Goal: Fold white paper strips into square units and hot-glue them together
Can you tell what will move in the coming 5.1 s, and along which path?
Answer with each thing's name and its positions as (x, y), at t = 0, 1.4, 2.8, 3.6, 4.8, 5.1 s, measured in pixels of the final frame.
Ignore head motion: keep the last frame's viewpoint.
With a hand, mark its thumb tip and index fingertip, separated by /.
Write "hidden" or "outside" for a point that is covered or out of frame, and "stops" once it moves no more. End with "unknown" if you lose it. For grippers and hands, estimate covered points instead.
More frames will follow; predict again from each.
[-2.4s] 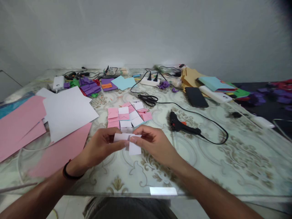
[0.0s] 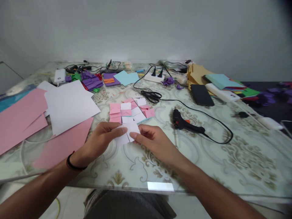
folded white paper piece: (127, 133) (129, 136) (127, 136) (131, 147) (128, 133) (127, 131)
left hand: (128, 128)/(127, 139) (129, 136)/(131, 134) (129, 133)/(128, 139) (132, 141)/(130, 149) (130, 133)/(125, 140) (131, 133)/(126, 143)
right hand: (129, 133)/(139, 142) (138, 137)/(140, 143) (130, 137)/(135, 144) (134, 139)/(146, 151) (132, 137)/(136, 144) (132, 136)/(141, 146)

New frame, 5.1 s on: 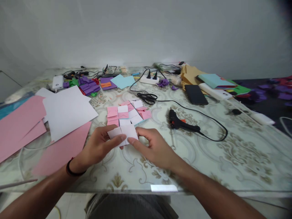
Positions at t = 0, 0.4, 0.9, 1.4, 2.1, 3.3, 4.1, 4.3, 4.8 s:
left hand: (127, 135)/(123, 145) (125, 133)/(122, 141) (124, 133)/(125, 135) (119, 136)/(125, 137) (126, 139)/(125, 142) (128, 136)/(127, 136) (128, 137)/(128, 140) (127, 138)/(129, 139) (126, 140)/(129, 139)
right hand: (128, 138)/(138, 147) (131, 134)/(135, 140) (132, 132)/(134, 133) (138, 133)/(135, 136) (130, 138)/(134, 140) (138, 135)/(128, 129) (130, 137)/(132, 139) (131, 138)/(132, 140) (131, 140)/(132, 142)

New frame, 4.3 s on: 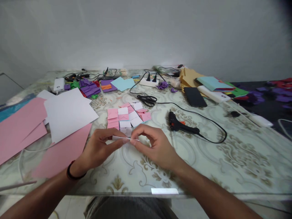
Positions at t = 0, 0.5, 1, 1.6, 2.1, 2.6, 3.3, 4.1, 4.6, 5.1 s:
left hand: (128, 140)/(129, 141) (126, 142)/(129, 141) (125, 139)/(128, 139) (127, 143)/(130, 139) (127, 142)/(129, 141) (127, 143)/(131, 144) (125, 140)/(126, 140) (125, 138)/(124, 140) (129, 145)/(124, 151) (125, 136)/(121, 144)
right hand: (131, 140)/(133, 142) (132, 142)/(132, 144) (133, 137)/(134, 140) (132, 138)/(132, 142) (133, 139)/(133, 144) (132, 140)/(132, 146) (133, 140)/(132, 143) (130, 139)/(131, 142) (130, 139)/(131, 141) (129, 137)/(137, 147)

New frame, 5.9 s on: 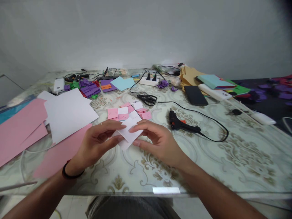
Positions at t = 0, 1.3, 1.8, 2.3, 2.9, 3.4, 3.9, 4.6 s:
folded white paper piece: (128, 133) (128, 133) (127, 133) (128, 137) (130, 140) (129, 140) (131, 146) (129, 142)
left hand: (122, 137)/(126, 127) (124, 137)/(122, 135) (121, 136)/(118, 136) (120, 138)/(122, 134) (120, 139)/(120, 135) (122, 141)/(123, 140) (125, 145)/(128, 146) (124, 141)/(125, 136)
right hand: (132, 142)/(129, 133) (133, 140)/(130, 137) (134, 138)/(131, 138) (134, 140)/(130, 138) (134, 139)/(134, 141) (132, 145)/(131, 140) (132, 141)/(134, 142) (135, 140)/(134, 143)

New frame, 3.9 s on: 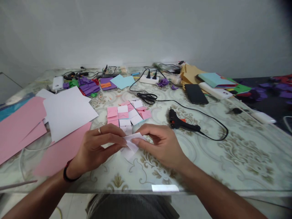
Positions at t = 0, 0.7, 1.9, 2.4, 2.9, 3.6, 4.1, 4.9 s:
folded white paper piece: (130, 145) (128, 141) (126, 140) (126, 132) (127, 132) (124, 134) (127, 130) (128, 134)
left hand: (124, 144)/(127, 145) (123, 139)/(124, 135) (121, 134)/(123, 128) (119, 128)/(120, 129) (134, 172)/(130, 133) (123, 140)/(123, 140) (124, 138)/(115, 127) (122, 140)/(116, 133)
right hand: (131, 139)/(134, 141) (134, 139)/(133, 141) (132, 136)/(129, 137) (133, 137)/(131, 136) (133, 136)/(131, 137) (129, 140)/(133, 141) (132, 135)/(137, 139) (130, 138)/(131, 140)

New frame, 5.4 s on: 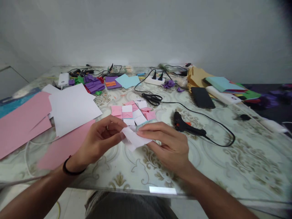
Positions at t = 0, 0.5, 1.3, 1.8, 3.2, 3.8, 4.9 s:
folded white paper piece: (135, 138) (138, 139) (136, 141) (136, 142) (137, 145) (136, 146) (133, 137)
left hand: (127, 133)/(126, 129) (124, 133)/(127, 129) (128, 137)/(133, 140) (129, 137)/(131, 140) (130, 146)/(135, 147) (131, 147)/(135, 147) (129, 139)/(132, 133)
right hand: (145, 136)/(136, 136) (148, 133)/(135, 134) (134, 139)/(134, 139) (133, 140)/(135, 141) (139, 144)/(143, 149) (140, 146)/(139, 151) (142, 139)/(140, 143)

